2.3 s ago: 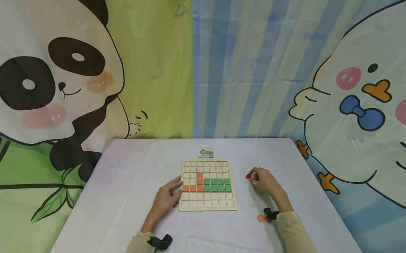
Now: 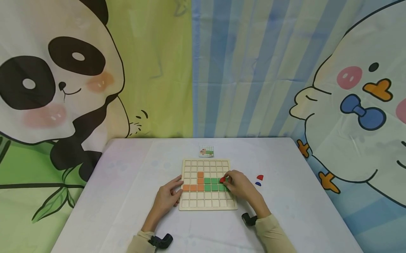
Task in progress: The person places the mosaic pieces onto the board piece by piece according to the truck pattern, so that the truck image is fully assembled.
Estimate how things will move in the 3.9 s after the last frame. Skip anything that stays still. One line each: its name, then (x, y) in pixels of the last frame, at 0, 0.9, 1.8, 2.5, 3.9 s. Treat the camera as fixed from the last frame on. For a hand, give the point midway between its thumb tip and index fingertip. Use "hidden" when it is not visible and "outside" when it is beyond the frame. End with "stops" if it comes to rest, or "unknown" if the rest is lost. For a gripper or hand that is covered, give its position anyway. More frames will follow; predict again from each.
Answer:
red quarter-circle piece: (223, 180) (202, 177) (194, 174) stops
right hand: (222, 183) (201, 179) (193, 175) (193, 175) (238, 176)

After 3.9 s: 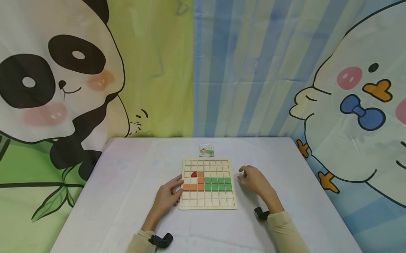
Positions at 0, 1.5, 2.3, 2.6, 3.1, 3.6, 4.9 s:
red quarter-circle piece: hidden (260, 176) (247, 176) (238, 176) (222, 177) (208, 178) (187, 180)
right hand: (238, 176) (262, 180) (250, 179) (240, 179) (222, 179) (208, 180) (187, 181)

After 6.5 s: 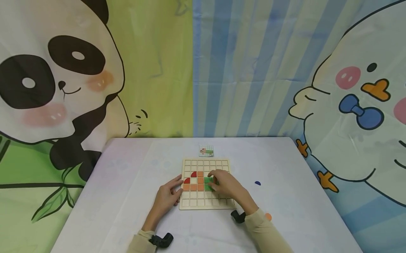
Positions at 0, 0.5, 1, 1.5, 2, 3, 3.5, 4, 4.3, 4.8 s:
blue semicircle piece: (258, 183) (258, 183) (258, 183) (258, 182) (258, 182) (248, 180) (233, 182) (218, 181) (207, 182) (196, 181)
right hand: (207, 182) (236, 179) (255, 184) (257, 186) (257, 186) (247, 184) (232, 185) (216, 184) (204, 185) (193, 183)

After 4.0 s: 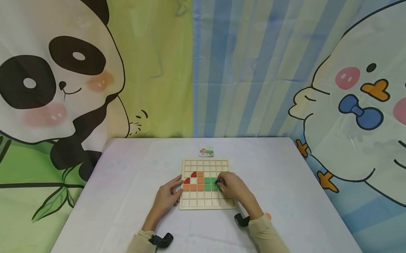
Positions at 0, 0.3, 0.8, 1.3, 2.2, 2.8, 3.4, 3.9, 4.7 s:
blue semicircle piece: (218, 181) (207, 182) (196, 181) stops
right hand: (216, 184) (204, 185) (193, 183) (191, 181) (198, 183) (214, 191) (240, 200) (260, 210) (266, 220)

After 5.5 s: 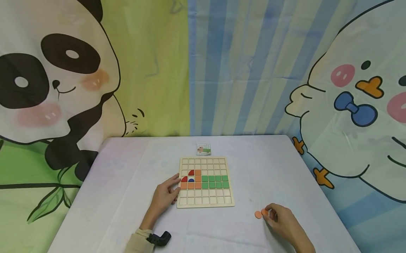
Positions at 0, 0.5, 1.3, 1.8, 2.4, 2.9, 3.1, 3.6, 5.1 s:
orange round piece: (265, 212) (260, 208) (244, 199) (235, 195) (224, 193) (220, 192) stops
right hand: (263, 216) (258, 209) (242, 200) (232, 197) (221, 194) (218, 194) (218, 194) (219, 195) (239, 203)

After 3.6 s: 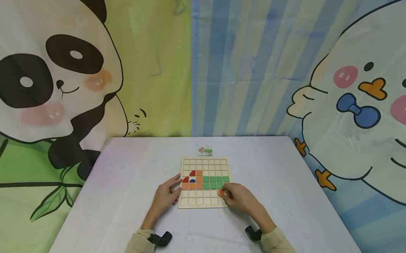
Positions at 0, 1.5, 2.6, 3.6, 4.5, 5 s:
orange round piece: hidden hidden (260, 215) (256, 212) (238, 199) (226, 195)
right hand: (220, 195) (240, 204) (256, 218) (253, 215) (235, 201) (225, 198)

